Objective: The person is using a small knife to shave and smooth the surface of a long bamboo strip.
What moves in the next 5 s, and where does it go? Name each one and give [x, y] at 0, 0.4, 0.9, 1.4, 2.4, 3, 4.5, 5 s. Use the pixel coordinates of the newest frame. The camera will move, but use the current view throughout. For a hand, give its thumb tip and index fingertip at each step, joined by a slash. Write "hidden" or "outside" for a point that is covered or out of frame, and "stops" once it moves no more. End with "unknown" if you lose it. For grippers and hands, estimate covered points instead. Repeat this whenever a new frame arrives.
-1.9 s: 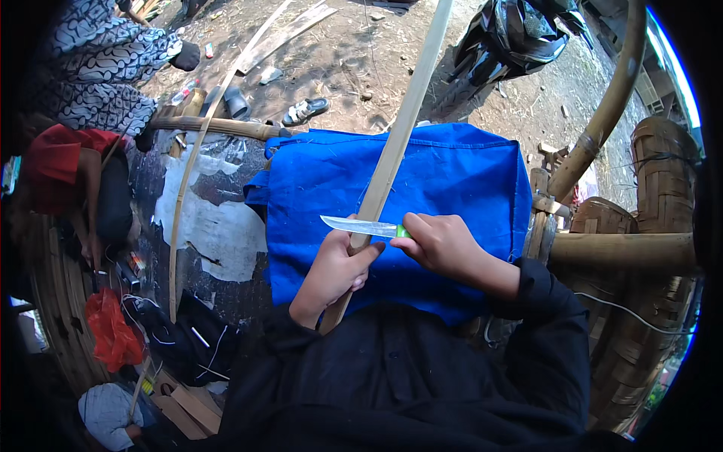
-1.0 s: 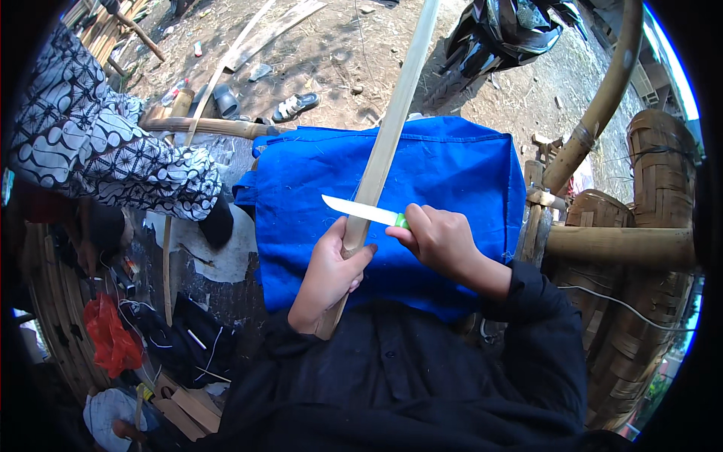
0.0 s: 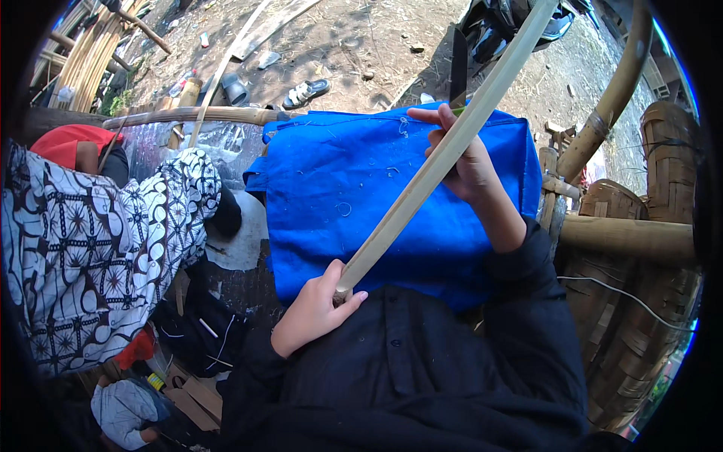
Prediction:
long bamboo strip: [446, 156] [456, 167] [389, 163] [380, 157] [398, 146] [425, 139] [455, 123] [437, 116]
small green-handled knife: [458, 93] [459, 118] [465, 118] [367, 201] [425, 127] [460, 69] [511, 31] [452, 79]
left hand: [361, 292]/[344, 277] [370, 306]/[373, 286] [388, 242]/[372, 248] [390, 231]/[383, 231] [401, 252]/[377, 252] [407, 260]/[388, 257] [399, 279]/[387, 277] [394, 276]/[384, 274]
right hand: [446, 105]/[411, 118] [447, 134]/[430, 155] [467, 138]/[454, 156] [387, 223]/[412, 215] [434, 153]/[461, 157] [466, 92]/[486, 104] [505, 50]/[520, 59] [476, 84]/[495, 85]

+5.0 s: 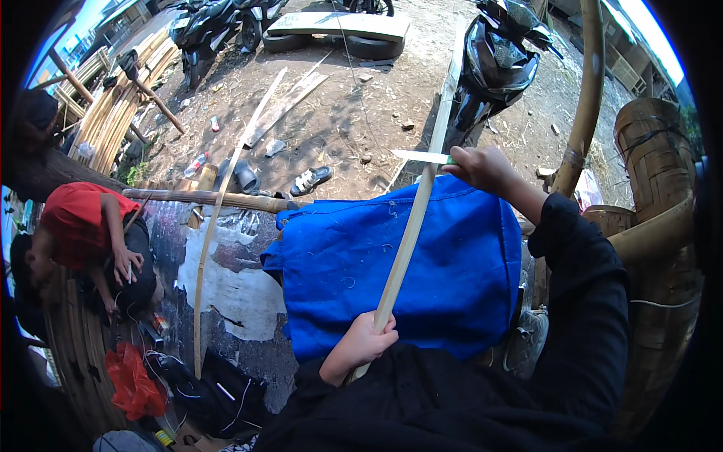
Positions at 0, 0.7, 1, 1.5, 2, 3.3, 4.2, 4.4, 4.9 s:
long bamboo strip: [424, 194] [440, 196] [441, 195] [432, 196] [442, 199] [447, 196] [439, 199] [436, 199] [451, 203]
small green-handled knife: [435, 158] [475, 101] [469, 111] [442, 153] [469, 110] [455, 149] [454, 156] [442, 165] [482, 110]
left hand: [399, 334]/[390, 333] [403, 339]/[393, 336] [404, 337]/[394, 335] [403, 339]/[393, 336] [404, 342]/[395, 338] [408, 342]/[397, 340] [407, 343]/[397, 340] [405, 341]/[394, 338] [409, 346]/[399, 342]
right hand: [455, 159]/[472, 156] [473, 128]/[487, 126] [472, 130]/[486, 128] [463, 148]/[480, 144] [470, 133]/[485, 131] [473, 147]/[485, 142] [473, 147]/[489, 146] [457, 176]/[471, 164] [485, 124]/[502, 127]

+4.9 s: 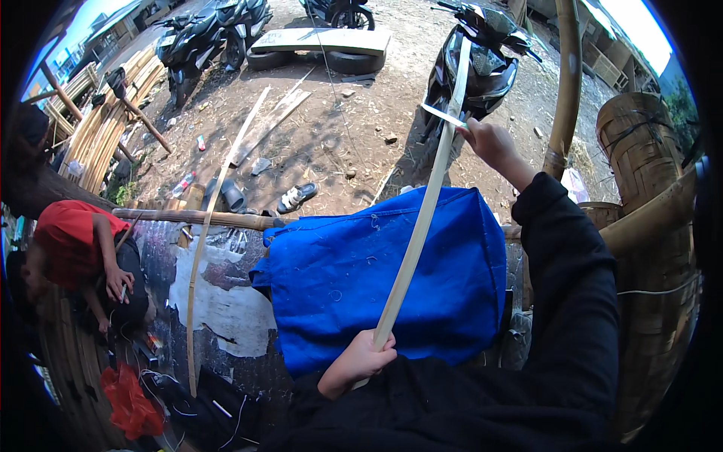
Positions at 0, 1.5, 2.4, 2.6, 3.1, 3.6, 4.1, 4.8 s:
long bamboo strip: [427, 212] [363, 234] [366, 240] [365, 240] [373, 243] [365, 236] [360, 231] [370, 224]
small green-handled knife: [453, 120] [359, 286] [389, 220] [372, 269] [391, 209] [368, 251] [384, 163] [363, 250]
left hand: [397, 355]/[387, 351] [373, 322]/[355, 323] [382, 317]/[365, 323] [381, 317]/[364, 323] [384, 319]/[369, 325] [375, 318]/[364, 320] [371, 324]/[361, 327] [378, 323]/[361, 327]
right hand: [457, 133]/[474, 135] [369, 292]/[393, 283] [393, 234]/[414, 238] [380, 273]/[403, 270] [394, 225]/[415, 228] [375, 261]/[399, 252] [391, 172]/[411, 180] [372, 252]/[397, 242]

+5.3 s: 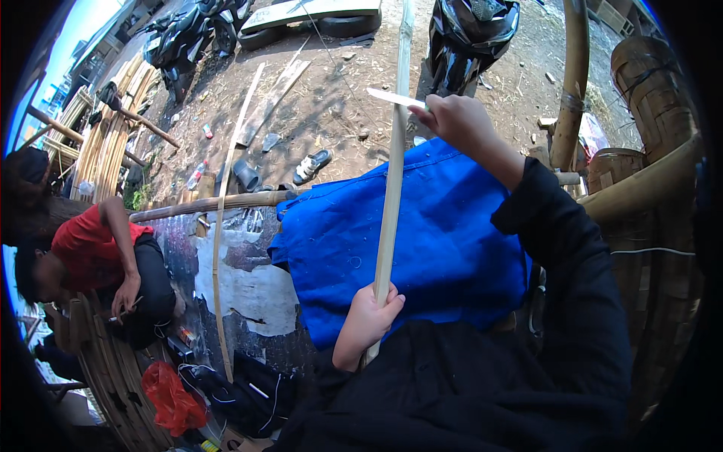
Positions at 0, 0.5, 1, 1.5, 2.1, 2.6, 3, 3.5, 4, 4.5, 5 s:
long bamboo strip: [394, 183] [387, 184] [401, 180] [386, 174] [398, 173] [418, 160] [421, 161] [430, 159] [420, 162] [425, 160] [440, 163]
small green-handled knife: [408, 102] [385, 157] [413, 100] [389, 175] [402, 159] [429, 68] [422, 92] [431, 83] [420, 85] [437, 60] [463, 40]
left hand: [403, 295]/[391, 301] [394, 290]/[386, 296] [405, 297]/[395, 303] [396, 295]/[387, 301] [402, 295]/[392, 301] [414, 301]/[403, 305] [416, 307]/[405, 310] [420, 308]/[409, 311] [411, 304]/[403, 309] [414, 305]/[404, 309] [422, 311]/[411, 314]
right hand: [412, 112]/[441, 118] [392, 167]/[426, 158] [410, 121]/[442, 122] [402, 178]/[422, 162] [412, 154]/[431, 135] [437, 78]/[459, 81] [433, 93]/[451, 89] [445, 94]/[458, 85] [433, 93]/[455, 90] [445, 69]/[464, 68] [468, 47]/[487, 53]

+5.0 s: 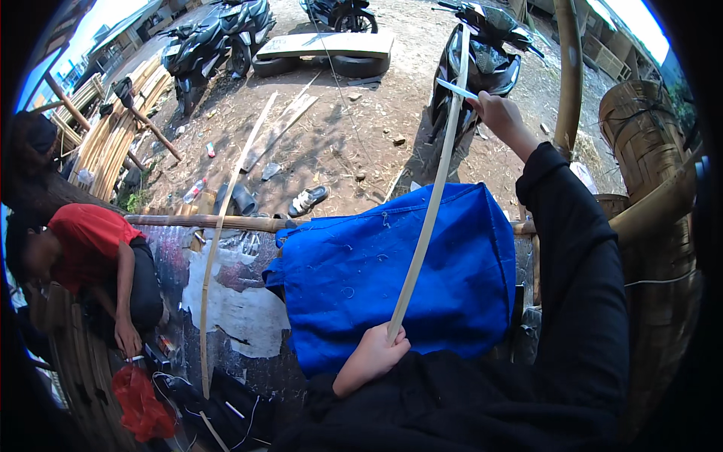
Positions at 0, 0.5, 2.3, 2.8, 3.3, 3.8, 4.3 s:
long bamboo strip: [434, 206] [432, 206] [341, 226] [289, 253] [259, 281] [234, 293] [250, 284]
small green-handled knife: [464, 93] [456, 104] [457, 166] [492, 199] [516, 225] [533, 245] [523, 222]
left hand: [408, 341]/[398, 343] [406, 337]/[396, 341] [350, 257]/[342, 270] [302, 189]/[290, 203] [267, 224]/[257, 237] [229, 229]/[221, 249] [263, 238]/[263, 240]
right hand: [469, 100]/[485, 106] [458, 107]/[479, 116] [469, 175]/[473, 185] unknown

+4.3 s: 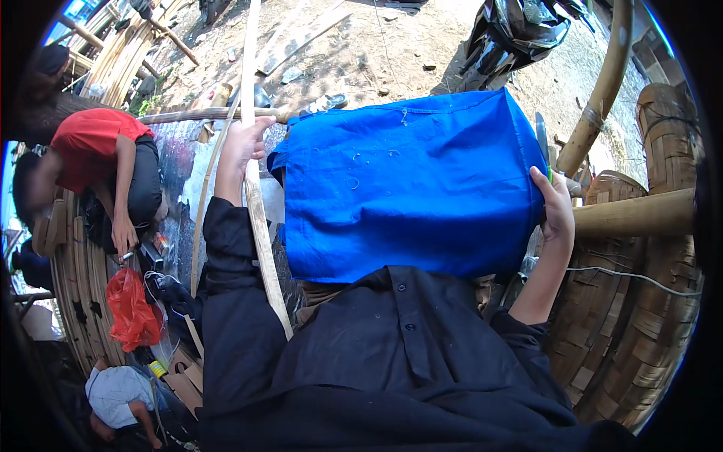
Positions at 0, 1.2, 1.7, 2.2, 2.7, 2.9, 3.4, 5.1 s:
long bamboo strip: [251, 167] [248, 130] [257, 122] [220, 116] [261, 128] [301, 126] [324, 118] [333, 125]
small green-handled knife: [546, 158] [575, 162] [387, 229] [348, 264] [411, 174] [503, 143] [521, 148] [347, 111]
blue fabric tote bag: [407, 186] [422, 174] [421, 171] [404, 184] stops
left hand: [271, 120]/[272, 123] [272, 113]/[271, 113] [284, 108]/[284, 109] [246, 111]/[247, 112] [284, 101]/[295, 101] [325, 112]/[332, 113] [333, 115]/[349, 120] [353, 136]/[341, 138]
right hand: [535, 166]/[528, 163] [565, 165]/[571, 165] [413, 231]/[405, 216] [379, 276]/[372, 259] [425, 194]/[428, 185] [502, 160]/[506, 154] [519, 161]/[521, 155] [354, 110]/[371, 114]

